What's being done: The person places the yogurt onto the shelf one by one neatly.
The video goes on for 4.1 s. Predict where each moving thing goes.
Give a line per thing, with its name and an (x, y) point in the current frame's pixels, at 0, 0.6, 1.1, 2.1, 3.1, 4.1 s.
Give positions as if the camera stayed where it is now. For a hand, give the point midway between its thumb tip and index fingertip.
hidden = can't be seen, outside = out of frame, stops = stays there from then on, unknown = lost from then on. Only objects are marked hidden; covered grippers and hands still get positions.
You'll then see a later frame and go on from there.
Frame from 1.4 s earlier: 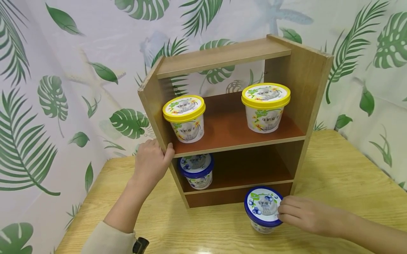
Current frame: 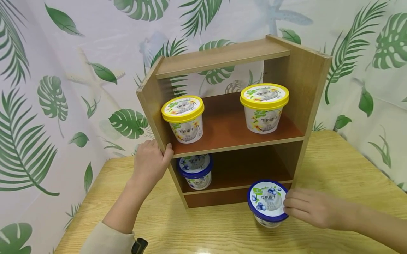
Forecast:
yogurt tub with blue lid: (268, 203) (269, 186) (270, 182) (269, 173) (267, 165) hidden
right hand: (289, 204) (292, 189) (292, 184) (288, 173) (279, 167) unknown

